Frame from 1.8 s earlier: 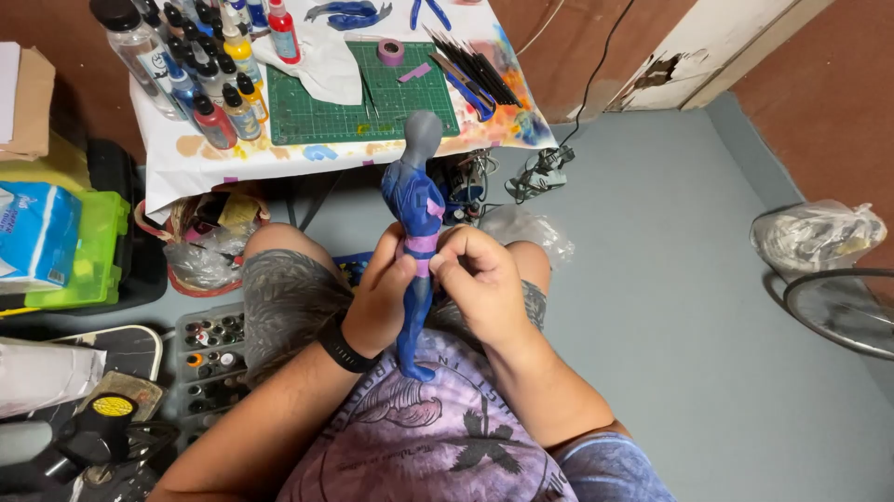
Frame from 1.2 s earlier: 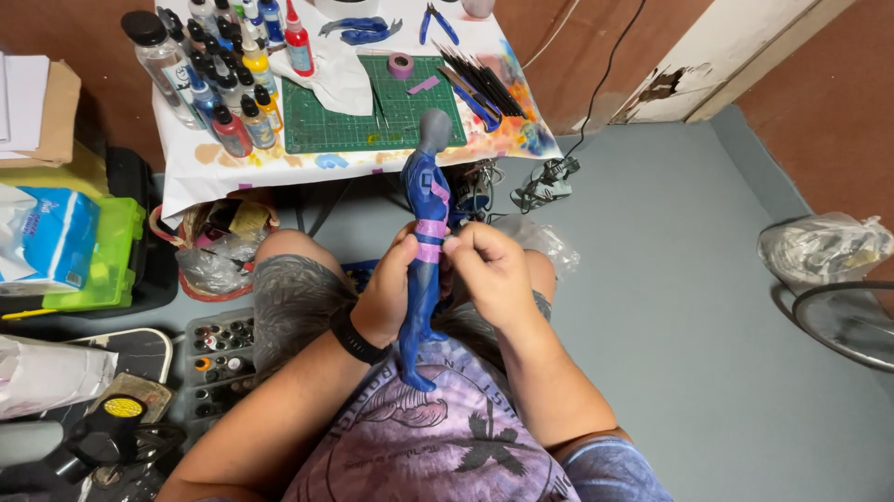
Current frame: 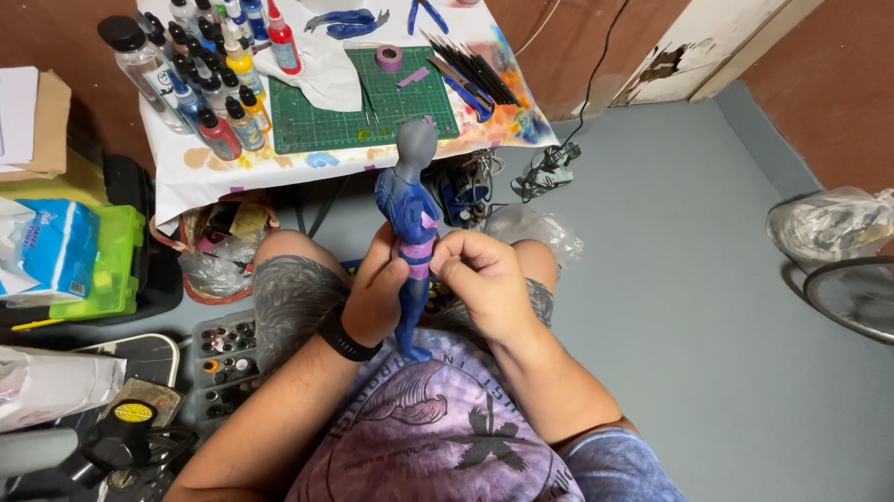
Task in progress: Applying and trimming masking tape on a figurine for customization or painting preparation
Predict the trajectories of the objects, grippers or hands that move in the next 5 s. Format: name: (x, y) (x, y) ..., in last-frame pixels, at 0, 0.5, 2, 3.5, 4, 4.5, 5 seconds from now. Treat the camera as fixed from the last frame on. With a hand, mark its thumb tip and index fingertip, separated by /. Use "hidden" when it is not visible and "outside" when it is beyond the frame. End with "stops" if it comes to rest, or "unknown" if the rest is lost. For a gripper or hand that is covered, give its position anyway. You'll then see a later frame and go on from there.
blue figurine with purple masking tape: (416, 254) (413, 249) (411, 230) (403, 225) (402, 231) (404, 234) (410, 234)
left hand: (401, 256)/(411, 214) (391, 252)/(403, 207) (385, 230)/(414, 209) (379, 217)/(426, 222) (375, 226)/(425, 224) (382, 231)/(427, 229) (393, 234)/(413, 208)
right hand: (436, 262)/(430, 266) (432, 249)/(432, 256) (431, 249)/(427, 238) (441, 250)/(429, 229) (425, 260)/(416, 242) (425, 253)/(423, 241) (427, 250)/(426, 242)

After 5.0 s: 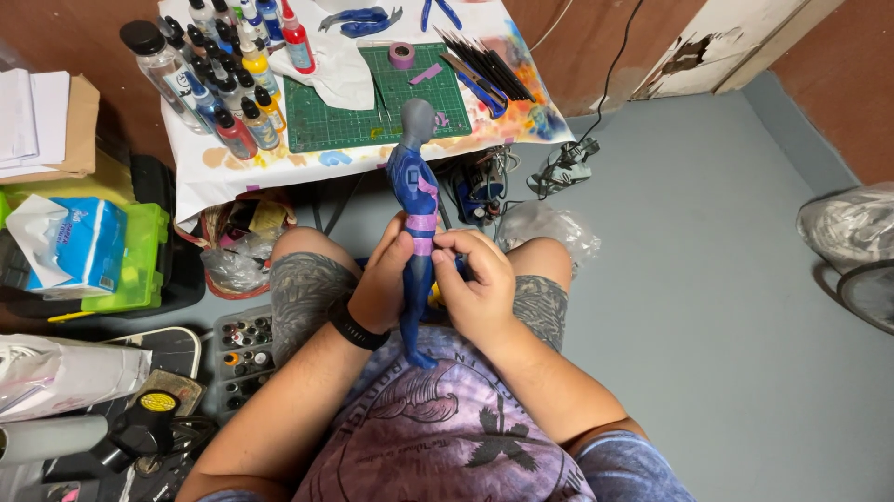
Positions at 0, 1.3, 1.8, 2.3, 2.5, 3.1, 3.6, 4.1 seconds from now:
blue figurine with purple masking tape: (420, 231) (421, 247) (428, 246) (434, 241) (432, 236) (439, 237) stops
left hand: (404, 231)/(424, 205) (410, 258)/(418, 218) (418, 249)/(429, 212) (421, 241)/(433, 207) (420, 233)/(436, 205) (423, 234)/(437, 206) (431, 234)/(444, 208) (431, 236)/(444, 211)
right hand: (437, 247)/(436, 240) (440, 251)/(440, 250) (440, 249)/(448, 249) (448, 244)/(453, 245) (445, 243)/(448, 244) (448, 239)/(456, 245) (455, 239)/(463, 245) (458, 237)/(469, 251)

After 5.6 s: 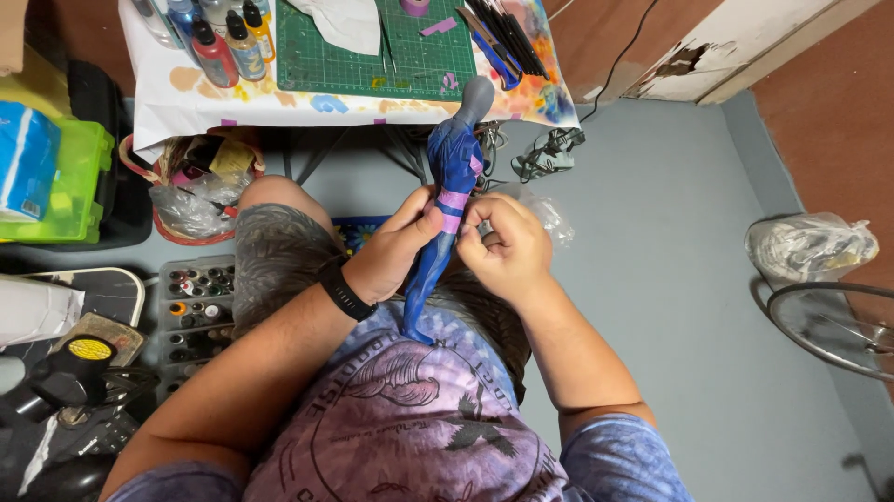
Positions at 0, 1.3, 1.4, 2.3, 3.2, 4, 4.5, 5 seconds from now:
left hand: (438, 205)/(451, 177) (443, 204)/(458, 180) (437, 204)/(452, 179) (408, 176)/(466, 208) (412, 185)/(475, 198) (419, 198)/(474, 194) (417, 199)/(451, 166) (412, 192)/(457, 180)
right hand: (465, 222)/(470, 225) (464, 224)/(471, 227) (471, 214)/(475, 220) (451, 235)/(447, 213) (457, 241)/(455, 216) (462, 243)/(458, 225) (464, 230)/(458, 217) (453, 216)/(464, 218)

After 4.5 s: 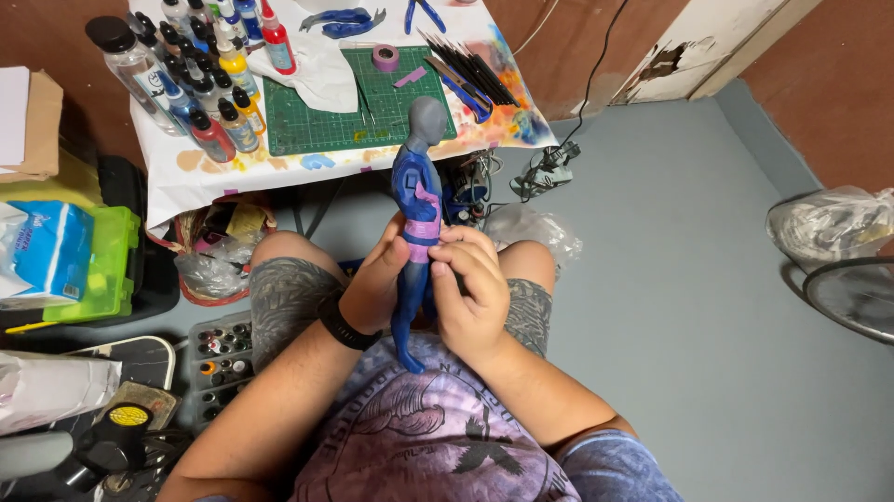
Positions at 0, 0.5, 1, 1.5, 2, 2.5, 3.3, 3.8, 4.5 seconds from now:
left hand: (396, 238)/(426, 203) (393, 232)/(433, 215) (401, 236)/(428, 210) (406, 227)/(430, 207) (396, 224)/(438, 225) (402, 204)/(461, 222) (413, 218)/(439, 204) (415, 218)/(439, 205) (417, 226)/(444, 208)
right hand: (440, 260)/(432, 250) (433, 249)/(443, 249) (430, 251)/(446, 246) (430, 252)/(448, 239) (433, 258)/(447, 239) (438, 254)/(455, 243) (438, 247)/(463, 227) (440, 246)/(464, 225) (446, 239)/(474, 228)

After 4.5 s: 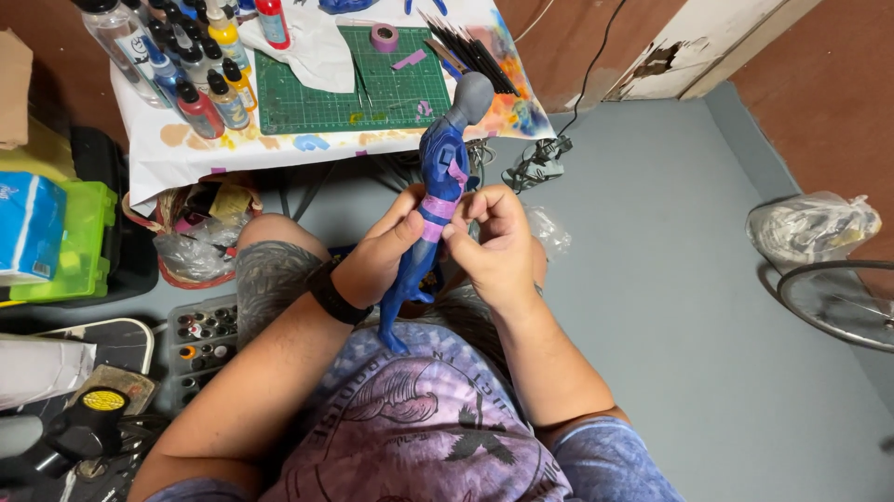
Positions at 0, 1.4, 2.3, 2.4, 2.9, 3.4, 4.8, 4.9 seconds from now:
blue figurine with purple masking tape: (434, 219) (440, 254) (416, 242) (417, 244) (421, 241) (424, 242) (431, 242) (431, 240)
left hand: (419, 214)/(447, 196) (389, 222)/(429, 218) (412, 240)/(436, 238) (412, 241)/(437, 236) (424, 248)/(443, 226) (427, 257)/(443, 226) stops
right hand: (446, 228)/(475, 217) (476, 230)/(459, 216) (442, 238)/(455, 153) (434, 247)/(451, 152) (447, 242)/(455, 170) (453, 245)/(460, 182) (446, 258)/(453, 190) (451, 251)/(455, 197)

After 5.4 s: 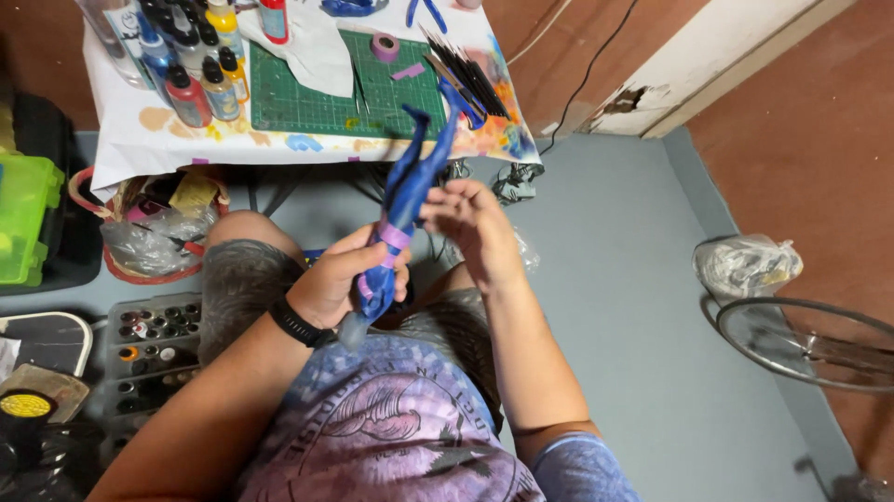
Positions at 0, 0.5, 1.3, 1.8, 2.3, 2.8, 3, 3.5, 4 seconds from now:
blue figurine with purple masking tape: (391, 244) (336, 204) (357, 211) (379, 228) (388, 202) (379, 208) (378, 211) (378, 213) (391, 220)
blue cutter and craft knife bunch: (458, 99) (446, 86) (511, 88) (425, 223) (437, 225) (462, 282) (458, 285) (489, 294) (484, 299)
left hand: (387, 248)/(404, 239) (320, 186)/(358, 204) (344, 208)/(368, 206) (366, 231)/(378, 230) (404, 227)/(381, 176) (388, 240)/(389, 191) (387, 243)/(388, 202) (386, 244)/(389, 209) (396, 253)/(401, 221)
right hand: (459, 207)/(448, 187) (447, 103)/(459, 81) (495, 95)/(508, 73) (424, 221)/(417, 203) (401, 228)/(421, 203) (477, 252)/(458, 245) (469, 256)/(478, 239) (502, 282)/(485, 237) (498, 320)/(496, 229)

